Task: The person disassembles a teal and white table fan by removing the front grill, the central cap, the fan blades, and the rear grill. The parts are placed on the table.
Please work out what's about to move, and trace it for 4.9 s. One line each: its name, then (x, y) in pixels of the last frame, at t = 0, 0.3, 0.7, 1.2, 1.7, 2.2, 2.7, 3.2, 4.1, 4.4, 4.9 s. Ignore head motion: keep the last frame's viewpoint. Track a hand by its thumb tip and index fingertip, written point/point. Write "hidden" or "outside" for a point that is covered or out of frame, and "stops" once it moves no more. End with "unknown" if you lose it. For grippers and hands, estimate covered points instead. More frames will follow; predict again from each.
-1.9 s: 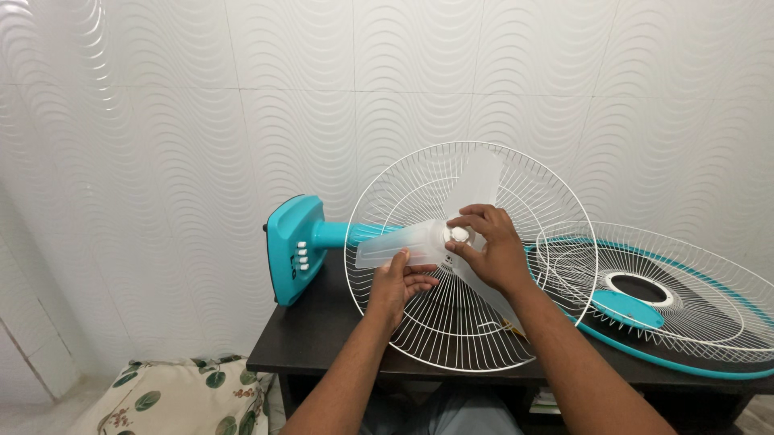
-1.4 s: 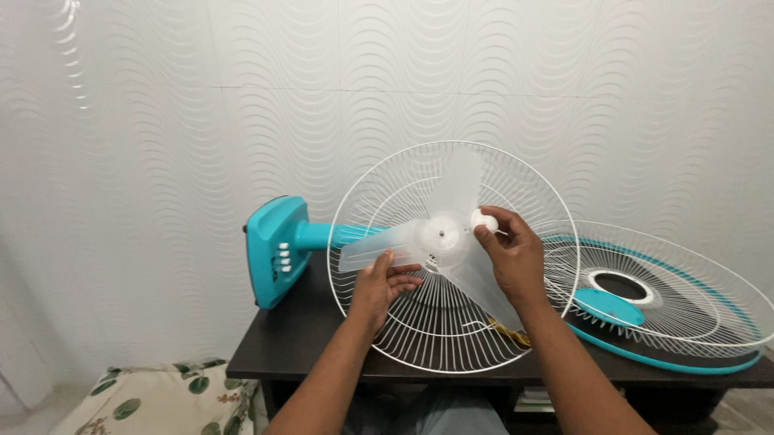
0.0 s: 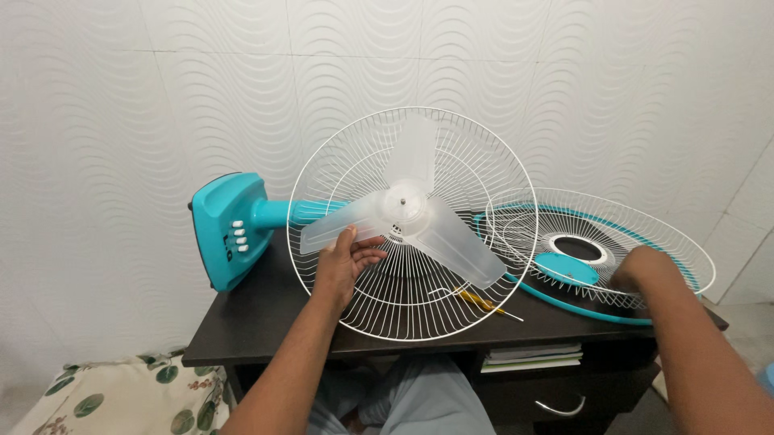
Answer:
white blade cap: (616, 263) (612, 266) (602, 273) stops
left hand: (352, 229)/(367, 231) (351, 228)/(368, 232) (348, 232)/(368, 238) (360, 226)/(378, 242) (415, 271)/(387, 228) (418, 273)/(390, 230) stops
right hand: (615, 288)/(632, 274) (617, 278)/(640, 273) (512, 229)/(520, 223) (424, 277)/(457, 216) (424, 276)/(460, 236) (425, 279)/(459, 245) (425, 279)/(460, 245) (416, 277)/(459, 246) (390, 225)/(417, 178) stops

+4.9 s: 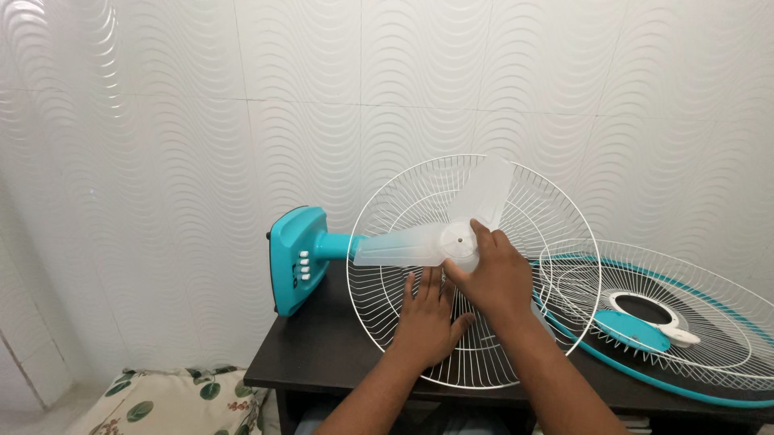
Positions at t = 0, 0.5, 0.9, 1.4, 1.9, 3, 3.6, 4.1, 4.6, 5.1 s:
translucent fan blades: (461, 243) (459, 245) (474, 241) (589, 289) (710, 253) (661, 294) (639, 289) stops
left hand: (473, 316)/(449, 270) (472, 315)/(447, 269) (474, 316)/(449, 267) (474, 326)/(450, 270) (471, 313)/(448, 266) (471, 313)/(449, 267) (471, 313)/(447, 267) (470, 315)/(445, 270) (450, 313)/(444, 271) (445, 274)/(453, 250)
right hand: (445, 263)/(477, 221) (442, 261)/(477, 222) (452, 261)/(483, 203) (572, 318)/(594, 260) (680, 270)/(718, 256) (639, 300)/(666, 289) (615, 205)/(624, 199) (448, 268)/(464, 236) (456, 273)/(470, 247) (460, 282)/(471, 251)

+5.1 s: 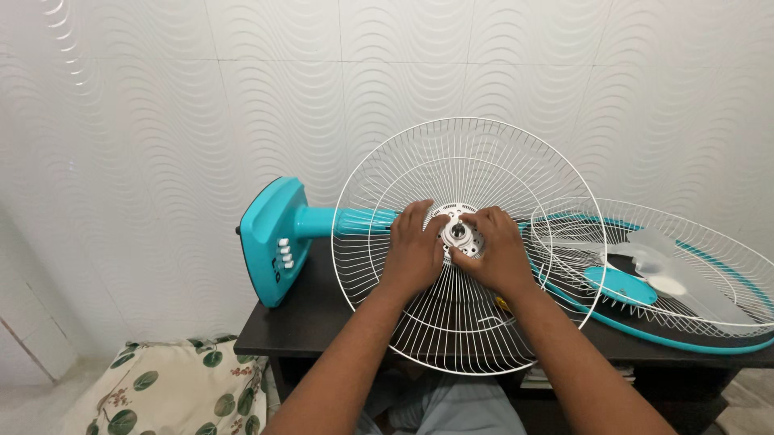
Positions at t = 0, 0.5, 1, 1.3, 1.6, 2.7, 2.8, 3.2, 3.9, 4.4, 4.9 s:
left hand: (439, 244)/(446, 218) (439, 243)/(443, 217) (437, 244)/(428, 214) (437, 243)/(434, 215) (438, 247)/(441, 224) (447, 242)/(446, 220) (445, 244)/(445, 225) (444, 247)/(446, 233) (435, 253)/(443, 214) (444, 255)/(448, 215) (448, 252)/(443, 220)
right hand: (455, 252)/(466, 218) (452, 252)/(472, 223) (449, 248)/(463, 217) (450, 251)/(467, 216) (451, 250)/(474, 219) (458, 250)/(463, 224) (461, 248)/(462, 223) (480, 247)/(469, 219) (443, 239)/(465, 218) (453, 247)/(457, 216) (458, 245)/(469, 220)

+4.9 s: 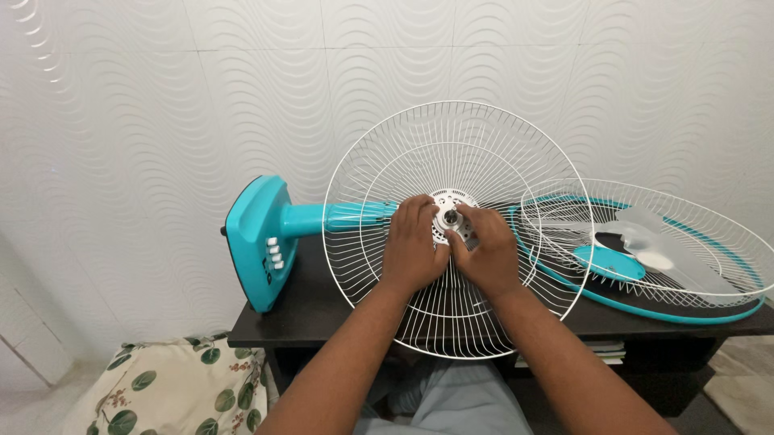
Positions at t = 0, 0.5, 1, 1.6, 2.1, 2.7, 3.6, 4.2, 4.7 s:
left hand: (440, 241)/(434, 209) (439, 242)/(435, 222) (424, 244)/(429, 210) (438, 248)/(438, 201) (440, 246)/(434, 211) (438, 247)/(438, 207) (440, 251)/(441, 203) (433, 245)/(432, 215) (438, 257)/(434, 204)
right hand: (450, 233)/(460, 207) (445, 233)/(466, 206) (433, 224)/(461, 211) (442, 234)/(461, 206) (451, 235)/(459, 204) (443, 236)/(463, 208) (446, 236)/(457, 207) (455, 232)/(470, 213) (433, 226)/(463, 212)

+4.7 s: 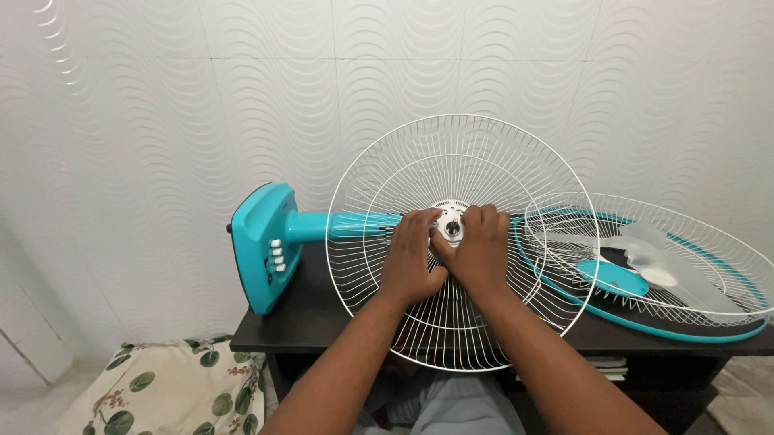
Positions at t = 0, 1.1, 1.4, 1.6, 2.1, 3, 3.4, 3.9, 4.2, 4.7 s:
right hand: (435, 233)/(465, 220) (447, 239)/(467, 218) (434, 239)/(464, 203) (438, 244)/(467, 202) (443, 245)/(478, 206) (455, 242)/(468, 211) (438, 244)/(452, 213) (451, 246)/(462, 211) (464, 240)/(474, 212) (436, 243)/(455, 216)

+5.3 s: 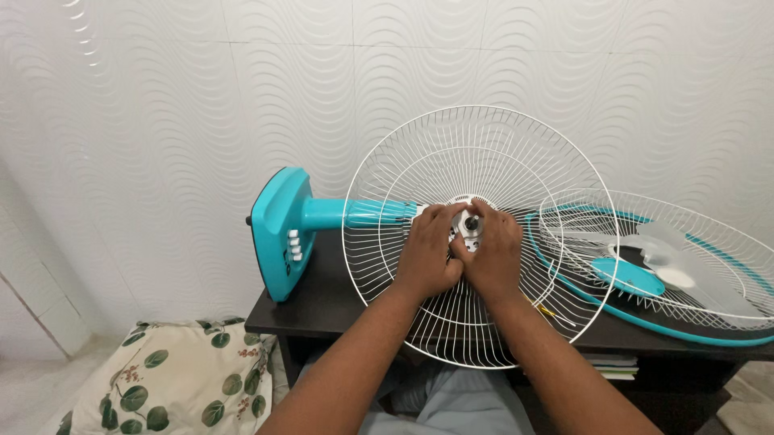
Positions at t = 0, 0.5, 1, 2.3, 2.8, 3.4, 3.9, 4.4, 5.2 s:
right hand: (455, 237)/(476, 203) (481, 233)/(494, 204) (456, 235)/(481, 205) (455, 233)/(480, 208) (455, 229)/(473, 204) (475, 233)/(486, 202) (452, 232)/(472, 204) (459, 237)/(474, 203) (457, 228)/(482, 208)

